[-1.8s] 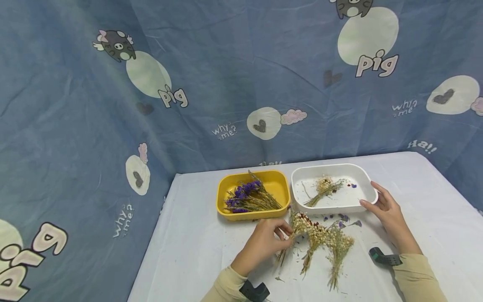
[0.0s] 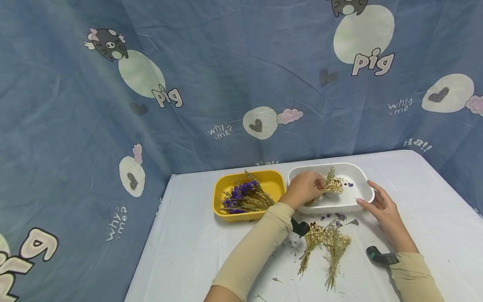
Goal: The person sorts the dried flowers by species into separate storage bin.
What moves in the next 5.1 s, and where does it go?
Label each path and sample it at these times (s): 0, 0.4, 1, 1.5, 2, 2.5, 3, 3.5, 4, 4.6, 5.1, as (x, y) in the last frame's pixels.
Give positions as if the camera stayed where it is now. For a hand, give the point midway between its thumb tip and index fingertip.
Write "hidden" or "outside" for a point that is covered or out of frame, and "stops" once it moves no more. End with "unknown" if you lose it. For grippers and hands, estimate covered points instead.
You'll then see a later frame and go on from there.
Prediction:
left hand: (315, 190) (317, 195) (318, 196) (313, 192) (304, 208) (301, 240) (304, 252) (303, 249) (300, 249) (300, 252) (296, 249)

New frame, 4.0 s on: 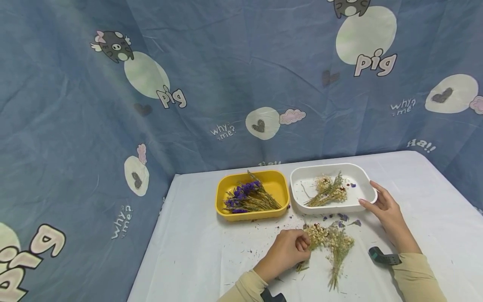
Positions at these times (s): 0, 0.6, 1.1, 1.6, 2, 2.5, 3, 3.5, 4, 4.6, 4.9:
cream dried flower bunch with red buds: (315, 242) (314, 245) (312, 242) (310, 245) (311, 244) (303, 226) (304, 214) (316, 196) (322, 184) (332, 185) (332, 187)
left hand: (302, 249) (302, 252) (298, 248) (297, 252) (297, 251) (291, 235) (292, 224) (303, 205) (309, 190) (321, 192) (321, 196)

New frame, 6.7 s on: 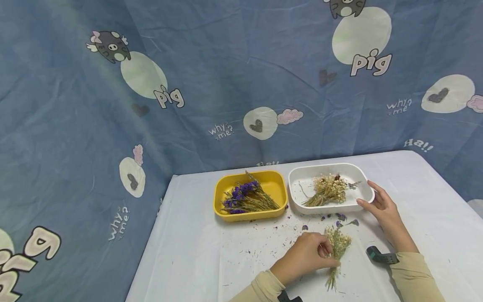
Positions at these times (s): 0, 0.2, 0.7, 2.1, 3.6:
pale green and cream dried flower bunch: (337, 253) (337, 253) (339, 251) (327, 227) (319, 184)
left hand: (328, 259) (330, 263) (329, 261) (315, 233) (305, 184)

